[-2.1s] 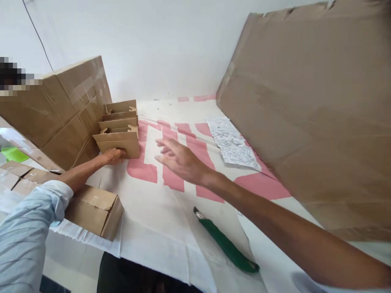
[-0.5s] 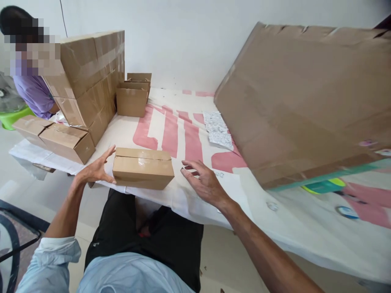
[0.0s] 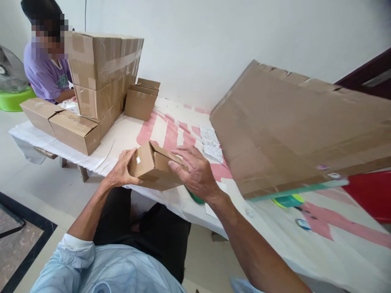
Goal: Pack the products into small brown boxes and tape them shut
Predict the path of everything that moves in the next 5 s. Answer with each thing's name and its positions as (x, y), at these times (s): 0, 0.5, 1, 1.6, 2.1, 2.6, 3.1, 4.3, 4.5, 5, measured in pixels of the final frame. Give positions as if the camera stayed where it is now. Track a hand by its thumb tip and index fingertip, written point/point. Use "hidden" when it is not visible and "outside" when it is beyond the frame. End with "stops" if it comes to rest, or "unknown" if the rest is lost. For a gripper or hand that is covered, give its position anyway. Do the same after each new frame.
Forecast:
small brown cardboard box: (156, 167) (161, 173) (166, 173) (168, 174) (168, 173) (166, 170) (152, 164) (152, 172) (152, 177) (153, 181)
green utility knife: (195, 196) (195, 196) (195, 196) (195, 196) (195, 196) (195, 196) (195, 196) (195, 196) (195, 196) (187, 183)
small white sticker label: (138, 160) (154, 165) (160, 165) (164, 165) (164, 164) (170, 163) (222, 171) (218, 179) (219, 179) hidden
left hand: (142, 184)/(140, 148) (157, 191)/(152, 152) (163, 192)/(158, 155) (164, 192)/(162, 155) (163, 191)/(160, 156) (161, 191)/(155, 154) (135, 177)/(127, 147) (133, 181)/(123, 155) (132, 185)/(125, 160) (132, 188)/(132, 164)
right hand: (171, 161)/(167, 154) (156, 163)/(156, 164) (162, 165)/(163, 169) (166, 161)/(163, 163) (164, 162)/(163, 162) (173, 159)/(172, 165) (223, 171)/(226, 175) (220, 179)/(218, 177) (224, 177)/(219, 176) (188, 186)/(186, 185)

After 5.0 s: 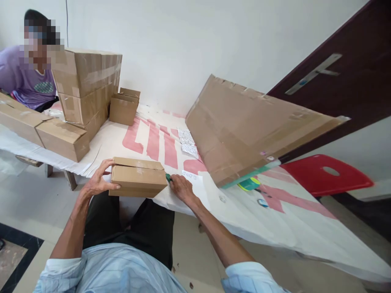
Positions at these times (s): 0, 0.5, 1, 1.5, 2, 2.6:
green utility knife: (170, 179) (171, 160) (157, 157) (171, 181) hidden hidden
left hand: (120, 186)/(119, 164) (120, 186)/(119, 166) (120, 186)/(118, 158) (119, 187)/(116, 153) stops
right hand: (171, 182)/(170, 181) (173, 162)/(169, 168) (156, 159)/(154, 161) (171, 170)/(169, 172) (145, 182)/(144, 185) (139, 178)/(140, 176)

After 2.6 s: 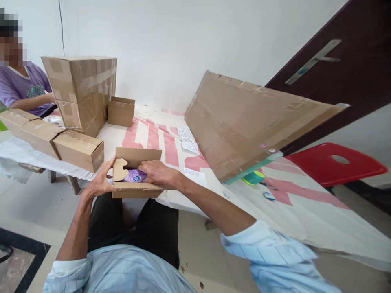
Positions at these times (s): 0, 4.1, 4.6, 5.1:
small brown cardboard box: (137, 175) (121, 128) (121, 122) (121, 117)
left hand: (120, 187)/(116, 155) (130, 143)/(126, 146) unknown
right hand: (140, 179)/(140, 177) (139, 114)/(139, 115) (164, 153)/(161, 152) (167, 174)/(165, 170)

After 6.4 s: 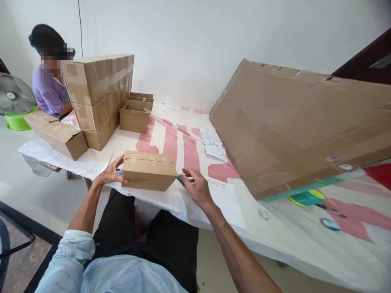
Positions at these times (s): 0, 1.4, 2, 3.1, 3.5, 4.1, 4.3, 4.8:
small brown cardboard box: (149, 170) (156, 179) (155, 178) (148, 180) (148, 180) (148, 181) (148, 179) (146, 177)
green utility knife: (182, 181) (182, 181) (182, 181) (187, 186) (192, 162) (158, 165) (184, 163) (185, 186)
left hand: (129, 183)/(128, 153) (161, 197)/(150, 163) (149, 198)/(146, 165) (129, 193)/(123, 172) (128, 194)/(127, 170) (128, 194)/(127, 168) (128, 192)/(127, 166) (122, 191)/(122, 156)
right hand: (182, 174)/(180, 172) (152, 173)/(147, 171) (165, 168)/(160, 169) (190, 188)/(188, 187) (196, 168)/(192, 170) (154, 166)/(162, 166) (179, 163)/(184, 166) (187, 181)/(188, 183)

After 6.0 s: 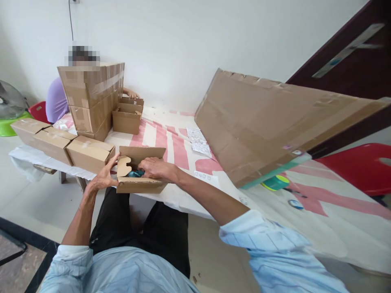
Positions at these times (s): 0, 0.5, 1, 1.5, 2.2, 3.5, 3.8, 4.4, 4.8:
small brown cardboard box: (141, 172) (141, 172) (143, 172) (142, 171) (142, 171) (131, 139) (121, 135) (124, 124) (131, 114)
teal and white cartoon pouch: (136, 173) (134, 171) (149, 144) (139, 122) (139, 125) hidden hidden hidden hidden
left hand: (122, 184)/(119, 152) (122, 184)/(120, 153) (120, 168)/(117, 139) (128, 124)/(122, 124) (131, 126)/(123, 126) unknown
right hand: (144, 176)/(143, 176) (139, 168)/(141, 172) (152, 135)/(162, 141) (162, 121)/(153, 124) (148, 122)/(149, 124) (147, 129)/(152, 132) (139, 126)/(138, 126) (172, 171)/(171, 166) (174, 178)/(171, 173)

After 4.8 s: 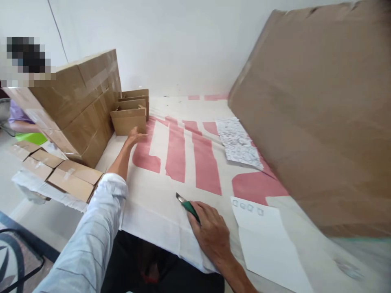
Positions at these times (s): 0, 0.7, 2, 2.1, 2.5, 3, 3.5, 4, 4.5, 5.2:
small brown cardboard box: (75, 181) (75, 195) (115, 252) (111, 259) outside outside outside (121, 252) (130, 240) (129, 242)
small white sticker label: hidden hidden (71, 258) (71, 258) (71, 258) (121, 238) (192, 226) (284, 210) (274, 204) hidden
left hand: (151, 131)/(146, 127) (77, 208)/(103, 176) (113, 241)/(107, 192) (120, 247)/(111, 196) (142, 255)/(124, 206) (152, 263)/(132, 210) (151, 262)/(134, 212) (112, 234)/(104, 191) (112, 236)/(99, 193) (112, 237)/(100, 192)
right hand: (191, 212)/(188, 203) (193, 212)/(192, 208) (168, 218)/(174, 204) (170, 217)/(174, 203) (120, 239)/(116, 234) (135, 226)/(128, 222) (127, 225)/(128, 230) (278, 194)/(276, 197) (256, 196)/(262, 190) unknown

